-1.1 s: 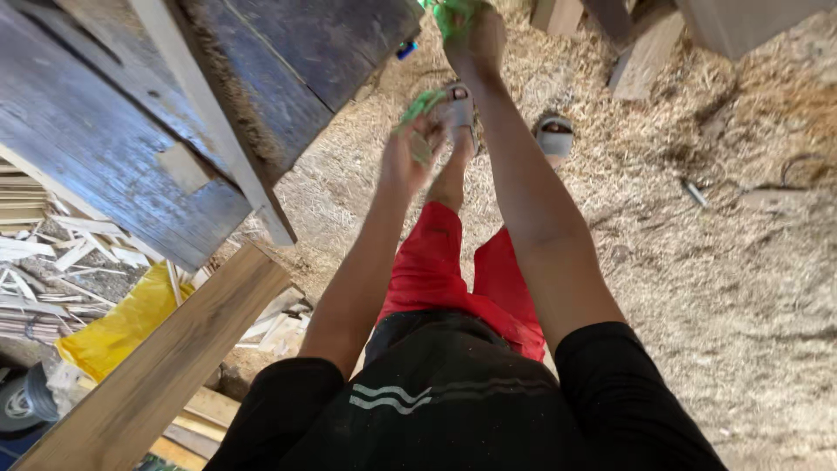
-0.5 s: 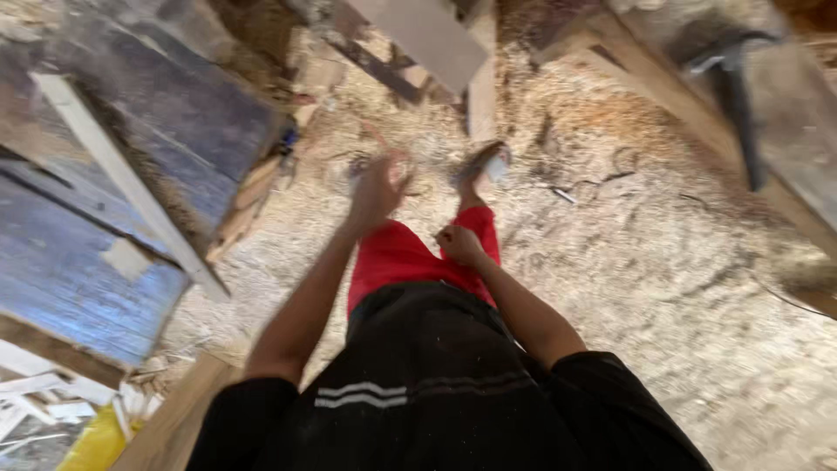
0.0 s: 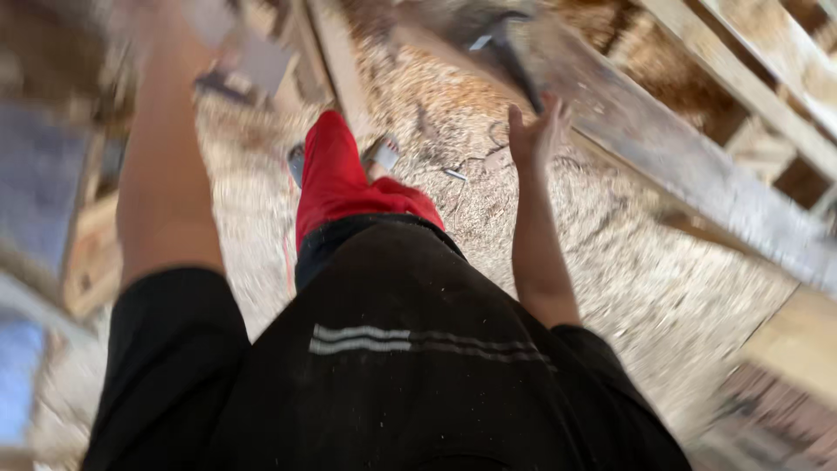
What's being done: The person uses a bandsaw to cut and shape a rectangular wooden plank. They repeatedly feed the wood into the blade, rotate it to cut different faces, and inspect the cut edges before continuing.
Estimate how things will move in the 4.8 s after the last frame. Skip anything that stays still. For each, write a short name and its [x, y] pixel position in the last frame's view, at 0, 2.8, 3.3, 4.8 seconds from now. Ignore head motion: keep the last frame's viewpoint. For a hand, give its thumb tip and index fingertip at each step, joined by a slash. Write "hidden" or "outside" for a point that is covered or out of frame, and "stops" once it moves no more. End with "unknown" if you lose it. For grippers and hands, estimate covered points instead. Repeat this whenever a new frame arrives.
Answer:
left hand: [249, 62]/[167, 5] outside outside outside
right hand: [497, 124]/[521, 113] outside outside unknown

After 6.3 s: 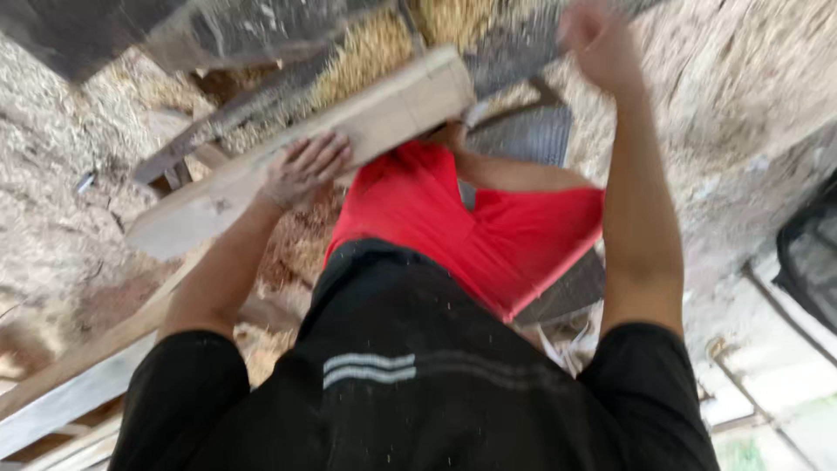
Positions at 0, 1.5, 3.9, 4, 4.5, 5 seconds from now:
pencil-marked wooden plank: [303, 150] [336, 137] [305, 128] [298, 119] [333, 143] [344, 132]
left hand: [335, 182]/[347, 148] [380, 161]/[330, 127] [373, 117]/[309, 75] [372, 116]/[304, 73] [381, 152]/[329, 120] [373, 168]/[324, 146]

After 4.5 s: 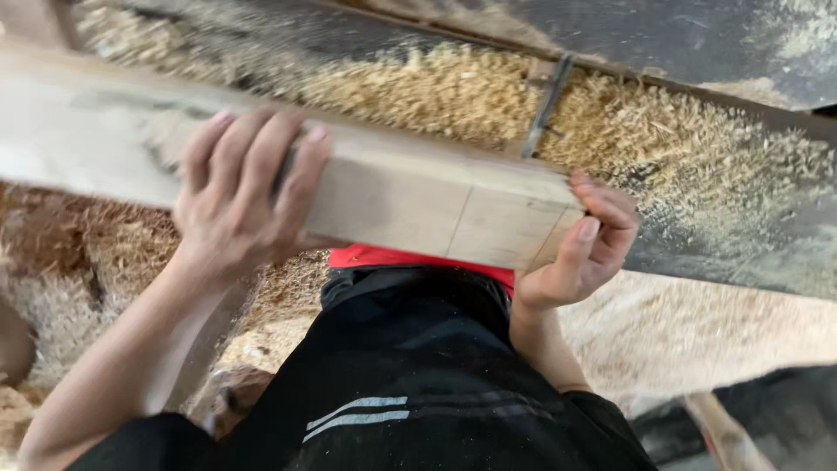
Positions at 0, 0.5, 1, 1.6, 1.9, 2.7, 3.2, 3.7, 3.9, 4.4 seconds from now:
pencil-marked wooden plank: [301, 177] [333, 173] [335, 164] [324, 163] [324, 157] [306, 171] [315, 163] [319, 163] [322, 162] [329, 151]
left hand: [361, 233]/[320, 136] [334, 252]/[280, 166] [320, 241]/[270, 153] [295, 212]/[267, 157] [326, 238]/[268, 151] [340, 208]/[277, 133] [337, 200]/[286, 140] [336, 215]/[283, 149] [312, 178]/[282, 139] [342, 191]/[284, 139]
right hand: [590, 217]/[590, 198] [563, 241]/[572, 223] [560, 232]/[567, 214] [569, 227]/[568, 212] [572, 217]/[569, 205] [553, 210]/[566, 189] [572, 228]/[578, 219] [573, 227]/[581, 216] [579, 221]/[583, 210] [594, 211]/[591, 202]

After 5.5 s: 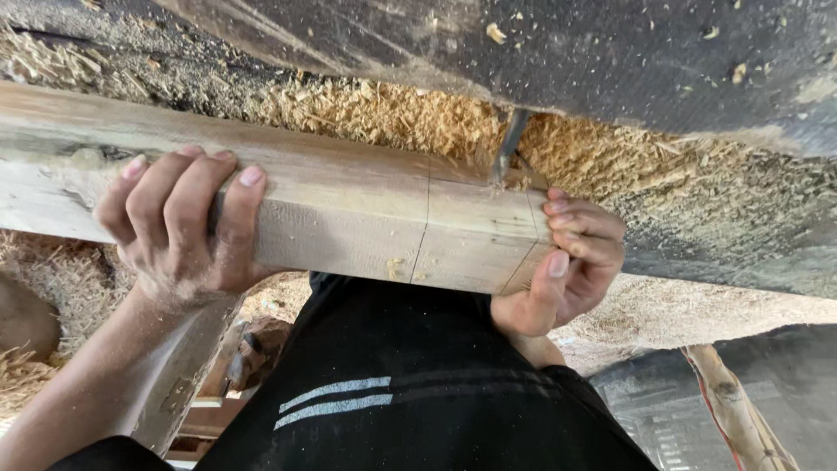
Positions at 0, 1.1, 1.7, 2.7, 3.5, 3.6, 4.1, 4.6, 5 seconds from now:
pencil-marked wooden plank: [281, 199] [272, 201] [284, 193] [291, 197] [284, 183] [291, 184] [286, 191] [297, 186] [296, 183]
left hand: [273, 197]/[247, 166] [334, 243]/[257, 162] [315, 217]/[258, 165] [347, 245]/[274, 164] [310, 190]/[257, 147] [341, 216]/[255, 144] [344, 235]/[275, 160] [307, 196]/[274, 164] [352, 228]/[265, 146]
right hand: [559, 256]/[568, 244] [560, 243]/[571, 226] [575, 241]/[584, 229] [576, 244]/[581, 229] [590, 246]/[600, 219] [579, 234]/[593, 210] [579, 243]/[590, 230] [604, 238]/[609, 216] [587, 236]/[604, 209]

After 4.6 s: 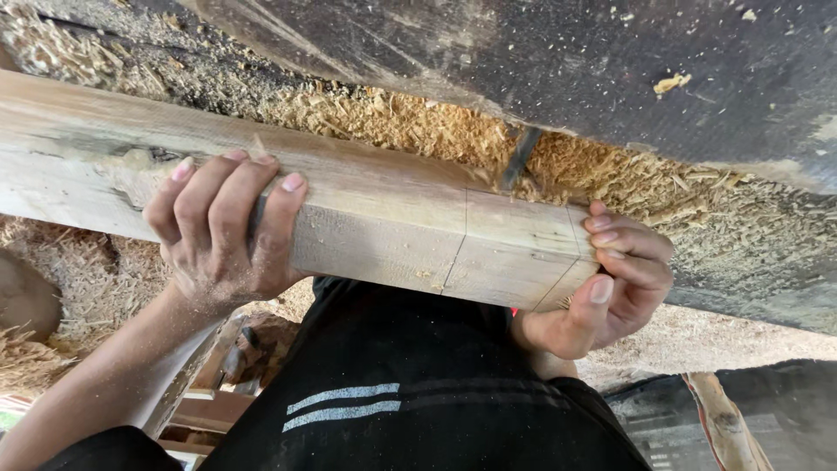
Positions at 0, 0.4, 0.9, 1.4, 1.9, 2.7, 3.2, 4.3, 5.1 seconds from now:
pencil-marked wooden plank: [307, 203] [306, 201] [308, 210] [316, 205] [314, 203] [309, 202] [321, 196] [315, 205] [329, 189]
left hand: [316, 211]/[286, 178] [358, 246]/[279, 161] [319, 205]/[300, 178] [329, 223]/[299, 184] [365, 243]/[292, 158] [334, 213]/[312, 184] [350, 235]/[309, 181] [321, 204]/[330, 179] [342, 198]/[324, 165]
right hand: [610, 278]/[616, 255] [593, 274]/[611, 248] [600, 290]/[610, 266] [623, 285]/[621, 256] [605, 268]/[622, 240] [622, 286]/[620, 261] [638, 285]/[634, 253] [638, 283]/[638, 263] [664, 262]/[655, 236]

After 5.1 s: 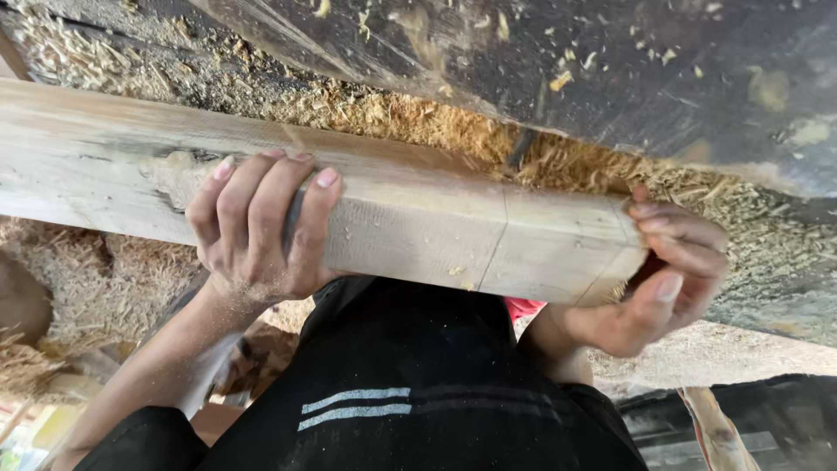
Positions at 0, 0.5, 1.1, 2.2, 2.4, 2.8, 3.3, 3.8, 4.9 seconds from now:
pencil-marked wooden plank: [330, 200] [335, 207] [332, 202] [317, 198] [338, 195] [319, 198] [295, 189] [275, 182] [266, 181]
left hand: [342, 209]/[325, 176] [350, 208]/[319, 168] [353, 214]/[317, 166] [375, 246]/[322, 166] [378, 249]/[323, 159] [349, 236]/[294, 155] [346, 232]/[276, 153] [321, 201]/[233, 109] [292, 197]/[235, 131]
right hand: [657, 279]/[648, 253] [629, 281]/[642, 258] [629, 273]/[641, 250] [627, 273]/[639, 239] [634, 289]/[636, 257] [616, 277]/[623, 246] [579, 286]/[593, 244] [571, 274]/[586, 246] [535, 265]/[558, 229]

